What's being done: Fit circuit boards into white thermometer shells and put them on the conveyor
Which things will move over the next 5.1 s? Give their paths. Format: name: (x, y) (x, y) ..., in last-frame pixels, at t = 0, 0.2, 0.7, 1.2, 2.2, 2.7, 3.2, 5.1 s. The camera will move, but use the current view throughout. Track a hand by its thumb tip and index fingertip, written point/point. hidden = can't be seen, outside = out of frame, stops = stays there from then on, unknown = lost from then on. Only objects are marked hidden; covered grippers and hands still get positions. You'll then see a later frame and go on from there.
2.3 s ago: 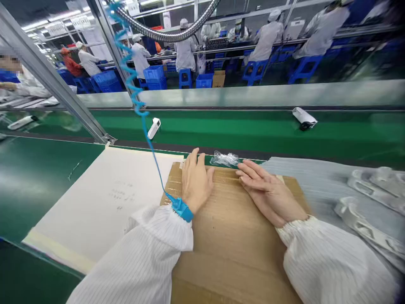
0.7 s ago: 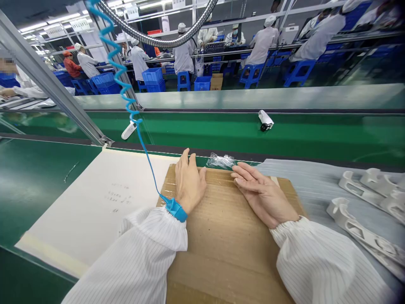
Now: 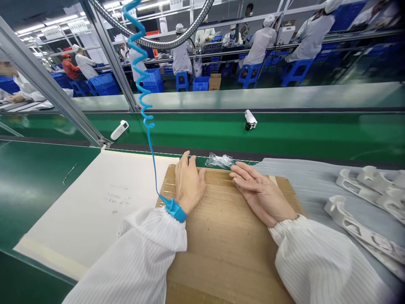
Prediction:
white thermometer body with circuit board and black tip: (251, 120) (251, 120) (251, 120) (251, 120) (237, 168) (219, 167) (217, 169) (258, 190)
left hand: (201, 169)/(195, 157) (201, 169)/(196, 157) (198, 167)/(193, 156) (205, 129)/(200, 128) (204, 148)/(211, 152) (224, 161)/(224, 160) (229, 166)/(226, 164) (263, 196)/(281, 183)
right hand: (234, 177)/(237, 163) (235, 177)/(237, 163) (235, 177)/(237, 164) (238, 174)/(237, 161) (246, 164)/(238, 179) (233, 174)/(224, 180) (224, 182)/(224, 201) (223, 189)/(223, 196)

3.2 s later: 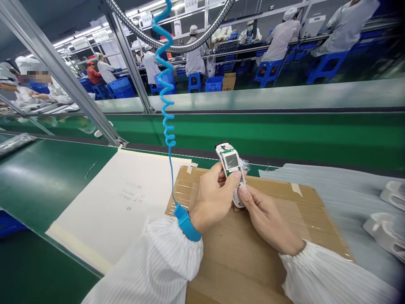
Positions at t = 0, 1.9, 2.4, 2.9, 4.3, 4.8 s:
white thermometer body with circuit board and black tip: (233, 173) (280, 199) (284, 201) (289, 203) (264, 185) (269, 181)
left hand: (246, 171)/(242, 168) (287, 206)/(310, 194) (301, 217)/(301, 202) (300, 215)/(311, 202) (264, 194)/(267, 180) (263, 190)/(264, 178)
right hand: (239, 187)/(238, 207) (238, 194)/(238, 201) (242, 192)/(238, 199) (245, 191)/(235, 196) (249, 190)/(242, 186) (269, 188)/(252, 181)

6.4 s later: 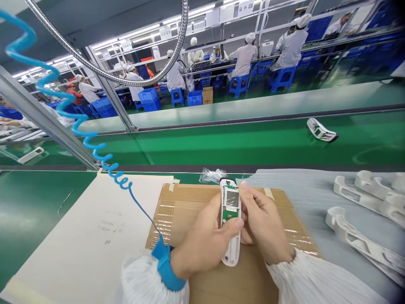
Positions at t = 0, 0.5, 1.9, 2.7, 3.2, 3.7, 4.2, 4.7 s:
white thermometer body with circuit board and black tip: (230, 220) (234, 228) (217, 205) (216, 209) (197, 199) (190, 183) (177, 199) (177, 199)
white thermometer body with circuit board and black tip: (322, 130) (322, 130) (322, 130) (322, 130) (322, 130) (226, 139) (218, 201) (251, 236)
left hand: (246, 222)/(244, 208) (266, 248)/(249, 215) (216, 209)/(231, 206) (218, 210)/(234, 200) (209, 186)/(208, 191) (194, 194)/(195, 188) (223, 200)/(220, 179) (254, 234)/(258, 225)
right hand: (236, 184)/(243, 209) (235, 184)/(244, 209) (221, 209)/(216, 192) (219, 210)/(215, 198) (235, 163)/(237, 161) (239, 139)/(238, 138) (250, 199)/(250, 187) (288, 218)/(268, 203)

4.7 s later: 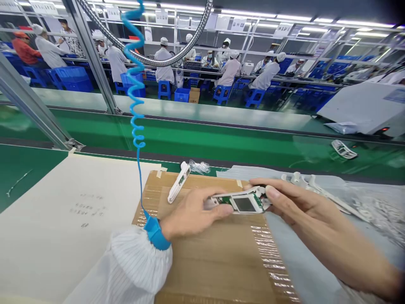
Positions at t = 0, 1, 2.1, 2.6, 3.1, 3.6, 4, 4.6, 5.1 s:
white thermometer body with circuit board and black tip: (238, 203) (171, 165) (205, 166) (215, 169) (236, 176) (236, 175) (248, 189) (206, 172) (228, 173)
white thermometer cover shell with display window: hidden hidden (317, 225) (222, 179) (227, 174) (229, 178) (242, 194) (204, 176) (227, 174)
left hand: (234, 207)/(235, 202) (191, 171)/(193, 178) (199, 172)/(196, 180) (208, 176)/(198, 181) (208, 180)/(201, 170) (208, 179)/(198, 172) (219, 206)/(214, 195) (219, 186)/(216, 176) (213, 187)/(214, 181)
right hand: (261, 191)/(246, 184) (230, 163)/(228, 169) (296, 208)/(304, 217) (216, 171)/(209, 161) (219, 175)/(213, 165) (221, 176)/(216, 163) (241, 168)/(230, 179) (214, 178)/(211, 181) (230, 165)/(219, 169)

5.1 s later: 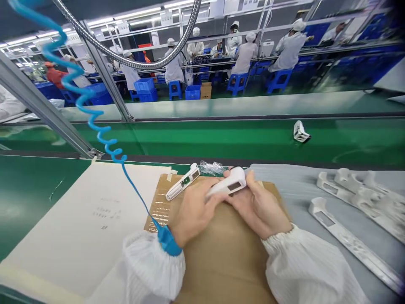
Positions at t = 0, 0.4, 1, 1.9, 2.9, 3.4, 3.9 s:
white thermometer body with circuit board and black tip: (183, 182) (183, 182) (183, 182) (223, 180) (224, 187) stops
white thermometer body with circuit board and black tip: (225, 186) (217, 187) (125, 134) stops
white thermometer cover shell with display window: (226, 186) (217, 185) (125, 134) stops
left hand: (224, 192)/(226, 185) (218, 179)/(217, 190) (186, 155)/(182, 154) (212, 189)/(217, 174) (207, 188)/(224, 175) (208, 193)/(224, 175) (212, 193)/(224, 183)
right hand: (243, 167)/(231, 171) (229, 176)/(219, 174) (227, 176)/(223, 174) (221, 188)/(225, 174) (217, 193)/(223, 177) (219, 194)/(223, 183) (219, 194)/(226, 187)

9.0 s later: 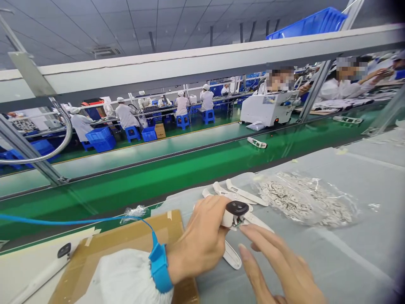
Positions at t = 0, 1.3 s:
white thermometer body with circuit board and black tip: (234, 215) (208, 164)
left hand: (223, 222)/(238, 219) (201, 175)/(201, 173)
right hand: (247, 253)/(242, 232) (212, 179)/(210, 167)

